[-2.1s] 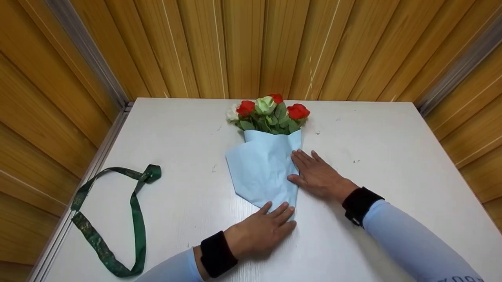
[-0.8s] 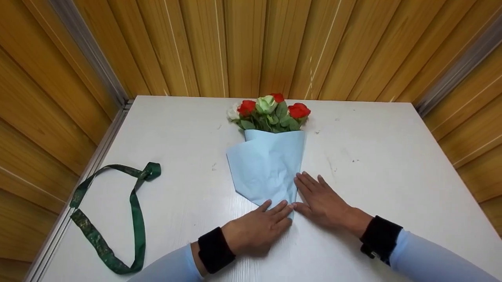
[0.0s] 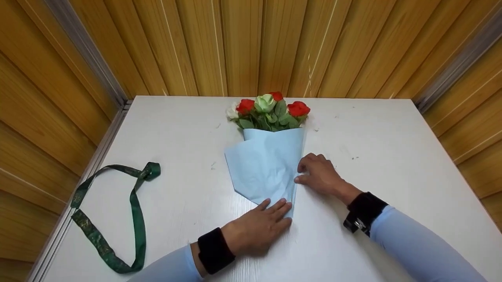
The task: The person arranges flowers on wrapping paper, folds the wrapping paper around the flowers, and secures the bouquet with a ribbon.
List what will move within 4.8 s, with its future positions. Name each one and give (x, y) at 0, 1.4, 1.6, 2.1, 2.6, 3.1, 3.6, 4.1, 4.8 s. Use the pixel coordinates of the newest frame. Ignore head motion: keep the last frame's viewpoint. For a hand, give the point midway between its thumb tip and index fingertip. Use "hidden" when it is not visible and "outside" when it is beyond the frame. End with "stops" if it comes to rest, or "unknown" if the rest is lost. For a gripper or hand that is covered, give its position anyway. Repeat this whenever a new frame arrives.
left hand: (284, 230) (283, 232) (283, 232) (282, 232) (286, 225) (277, 194) (262, 184) (281, 229) (240, 212)
right hand: (302, 179) (300, 167) (297, 167) (301, 143) (300, 153) (283, 196) (284, 202) unknown

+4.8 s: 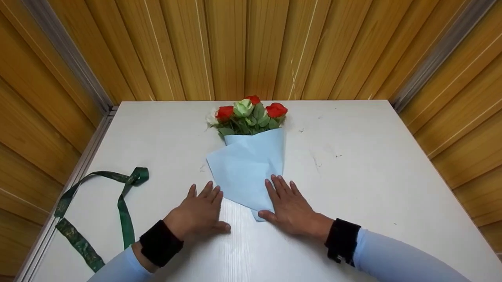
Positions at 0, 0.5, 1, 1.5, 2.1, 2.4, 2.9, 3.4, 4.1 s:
rose bouquet wrapped in light blue paper: (251, 160) (251, 159) (252, 160) (255, 160) (254, 162) (253, 162) (255, 162) (279, 159) (315, 152)
left hand: (228, 214) (237, 198) (249, 184) (250, 186) (251, 187) (246, 188) (236, 190) stops
right hand: (269, 199) (274, 190) (270, 181) (267, 185) (266, 183) (253, 182) (255, 184) (279, 178) (313, 171)

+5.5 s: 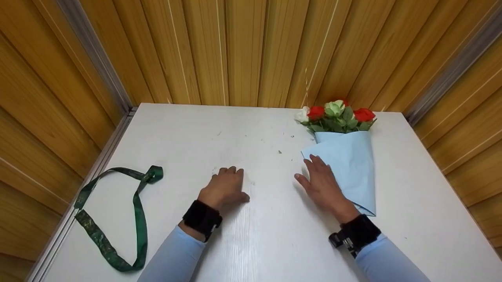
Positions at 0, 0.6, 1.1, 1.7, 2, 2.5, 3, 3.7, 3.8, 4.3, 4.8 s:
dark green ribbon: (136, 197) (136, 197) (136, 197) (147, 172) (162, 177) (184, 181) (208, 182) (261, 184) (262, 185) (264, 179) (261, 181)
left hand: (249, 189) (210, 180) (177, 170) (146, 175) (158, 182) (184, 178) (215, 184) (272, 178) (272, 181) (262, 187) (235, 186)
right hand: (305, 171) (296, 175) (297, 178) (302, 181) (304, 180) (304, 182) (296, 187) (266, 180) (269, 180) (283, 177) (297, 186)

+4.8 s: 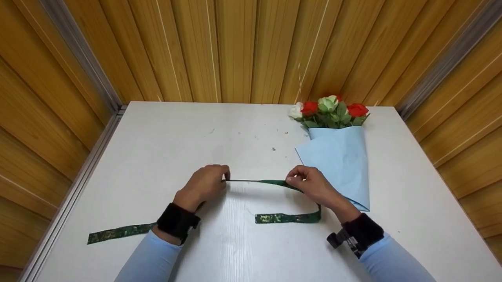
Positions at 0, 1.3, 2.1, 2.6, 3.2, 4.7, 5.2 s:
dark green ribbon: (255, 182) (267, 204) (266, 205) (265, 206) (264, 208) (268, 211) (268, 211)
left hand: (229, 185) (157, 201) (162, 200) (176, 206) unknown
right hand: (291, 183) (373, 214) (359, 196) (309, 211) (306, 211) (347, 178) (367, 176)

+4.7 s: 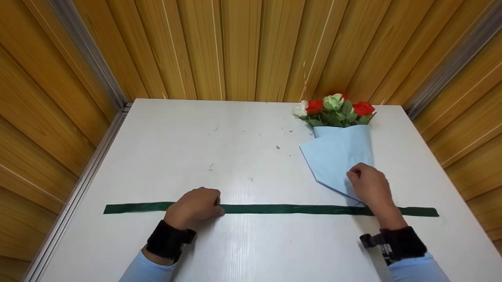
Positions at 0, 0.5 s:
right hand: (352, 177) (372, 176)

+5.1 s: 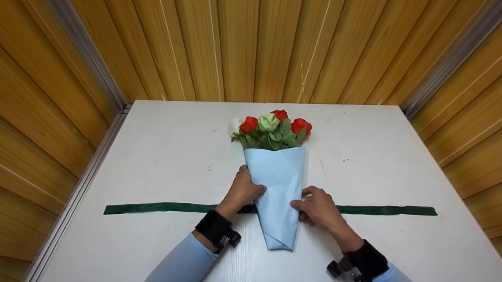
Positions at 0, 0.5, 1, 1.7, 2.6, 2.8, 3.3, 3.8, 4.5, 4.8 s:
dark green ribbon: (252, 209) (252, 209) (252, 209) (251, 208) (250, 197) (250, 196) (252, 197) (251, 196) (255, 194) (259, 192)
left hand: (259, 179) (260, 177) (252, 188) (208, 211) (213, 173) (211, 175) (233, 171) (252, 160) (265, 160) (279, 159)
right hand: (300, 203) (302, 195) (313, 199) (354, 211) (355, 183) (359, 178) (354, 168) (340, 158) (335, 156) (334, 158)

